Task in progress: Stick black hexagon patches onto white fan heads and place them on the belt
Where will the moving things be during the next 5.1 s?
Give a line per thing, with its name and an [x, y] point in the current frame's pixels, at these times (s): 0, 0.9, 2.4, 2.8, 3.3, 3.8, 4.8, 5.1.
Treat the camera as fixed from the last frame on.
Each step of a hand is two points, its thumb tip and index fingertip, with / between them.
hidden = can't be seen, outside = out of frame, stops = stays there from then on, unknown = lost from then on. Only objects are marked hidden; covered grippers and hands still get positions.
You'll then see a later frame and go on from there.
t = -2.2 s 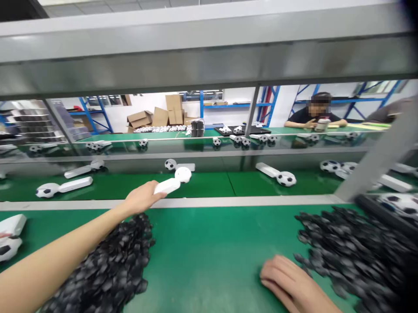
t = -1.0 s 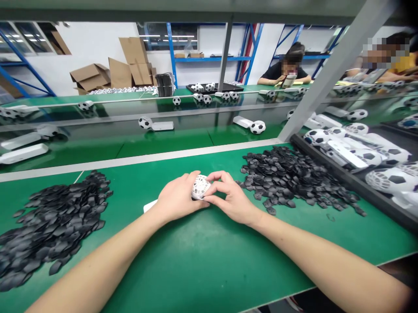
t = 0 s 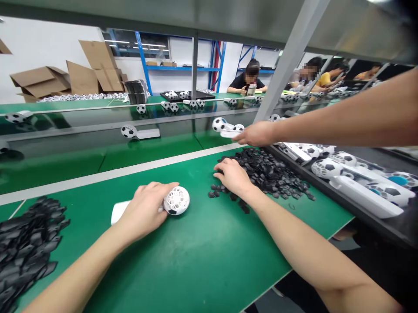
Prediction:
white soccer-ball handheld fan: [160, 204] [164, 195] [166, 195] [165, 195] [164, 196] [179, 195] [180, 192] [181, 192]
black hexagon patch: hidden hidden hidden hidden hidden [194, 195] [184, 214] [184, 215]
left hand: [166, 207]/[179, 187] [182, 215]/[178, 186] [184, 212]/[183, 187] [185, 211]/[182, 190] [188, 209]/[177, 185] [181, 222]/[187, 191] [187, 222]/[189, 197] [185, 220]/[190, 201]
right hand: [213, 174]/[213, 172] [226, 175]/[223, 175] [182, 206]/[181, 206] [182, 205]/[177, 185] [215, 188]/[214, 189] [197, 195]/[194, 196] [186, 215]/[189, 215] [185, 217]/[193, 214]

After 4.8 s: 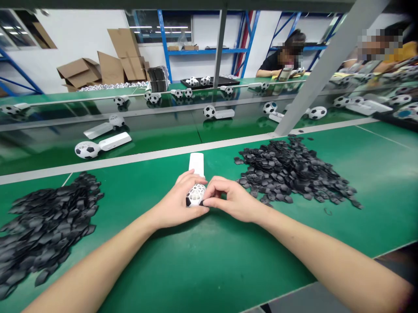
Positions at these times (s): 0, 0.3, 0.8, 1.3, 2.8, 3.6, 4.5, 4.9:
white soccer-ball handheld fan: [197, 181] [198, 181] [206, 188] [194, 189] [199, 162] [253, 123] stops
white soccer-ball handheld fan: [104, 127] [104, 127] [104, 127] [104, 127] [104, 127] [152, 120] [171, 167] [176, 194]
black hexagon patch: [202, 202] [202, 203] [200, 206] [186, 206] hidden hidden hidden hidden
left hand: [205, 210]/[208, 186] [203, 208]/[209, 191] [205, 213]/[208, 194] [193, 214]/[199, 190] [192, 182]/[192, 166] [151, 126]/[147, 123] [154, 177]/[151, 171] [178, 213]/[175, 172]
right hand: [205, 203]/[208, 204] [203, 205]/[211, 203] [236, 159]/[236, 159] [239, 157]/[236, 160] [228, 181]/[229, 183] unknown

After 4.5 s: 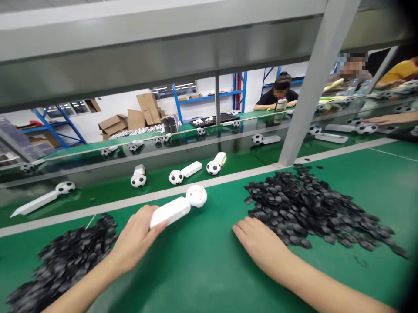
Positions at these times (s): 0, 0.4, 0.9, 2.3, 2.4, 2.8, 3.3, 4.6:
white soccer-ball handheld fan: [180, 206] [184, 234] [192, 241] [191, 227] [191, 226] [192, 226] [190, 228] [196, 225]
black hexagon patch: hidden [219, 217] [206, 242] [194, 239] [194, 239] [196, 238] [194, 242] hidden
black hexagon patch: hidden hidden hidden hidden hidden [217, 228] [211, 242] [201, 249]
left hand: [163, 218]/[162, 212] [185, 259]/[182, 213] [213, 251]/[206, 212] [185, 236]/[205, 218] [184, 234]/[205, 218] [187, 235]/[206, 217] [211, 256]/[207, 217] [211, 252]/[212, 226]
right hand: [247, 232]/[240, 237] [225, 219]/[221, 222] [211, 242]/[210, 246] [246, 205]/[247, 203] [244, 206]/[243, 203] [220, 227]/[218, 227] [215, 241]/[211, 242] [249, 197]/[249, 197]

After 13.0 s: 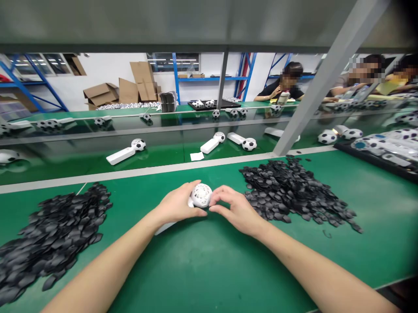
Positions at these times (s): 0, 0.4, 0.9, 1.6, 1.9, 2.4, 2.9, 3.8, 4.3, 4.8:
white soccer-ball handheld fan: [191, 203] [191, 202] [195, 201] [193, 201] [195, 201] [190, 198] [192, 194] [192, 194] [194, 192] [197, 196]
black hexagon patch: hidden [206, 208] [205, 206] [205, 206] [205, 206] [195, 207] [192, 204] [197, 207] [196, 204] hidden
left hand: [205, 213]/[200, 182] [208, 212]/[204, 187] [206, 210]/[203, 187] [207, 210]/[204, 186] [208, 207]/[206, 188] [190, 203]/[206, 189] [187, 203]/[207, 189] [215, 216]/[209, 187] [213, 211]/[209, 190] [213, 218]/[211, 193]
right hand: [212, 206]/[212, 208] [209, 208]/[212, 208] [206, 208]/[205, 189] [207, 206]/[204, 188] [206, 206]/[204, 191] [250, 183]/[251, 182] [246, 188]/[247, 188] [211, 209]/[206, 212] [209, 208]/[204, 190] [244, 179]/[244, 179]

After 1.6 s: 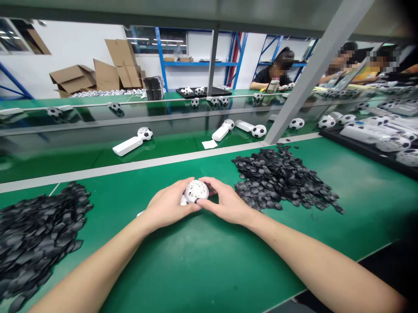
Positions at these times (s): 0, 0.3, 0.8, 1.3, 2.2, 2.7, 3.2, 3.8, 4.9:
white soccer-ball handheld fan: [185, 197] [187, 197] [182, 195] [183, 189] [184, 190] [185, 187] [188, 191] [190, 186] [194, 190]
black hexagon patch: [197, 201] [198, 200] [188, 203] [184, 199] [189, 202] [188, 200] hidden hidden hidden
left hand: [200, 205]/[196, 180] [201, 202]/[198, 182] [181, 198]/[198, 183] [179, 199]/[199, 183] [208, 211]/[201, 181] [206, 205]/[201, 184] [207, 212]/[204, 187] [193, 211]/[203, 188] [198, 220]/[209, 197]
right hand: [200, 201]/[196, 182] [199, 200]/[196, 185] [243, 173]/[244, 172] [239, 178]/[240, 178] [204, 204]/[199, 207] [202, 203]/[196, 184] [237, 170]/[236, 170] [222, 184]/[218, 185] [210, 211]/[207, 210]

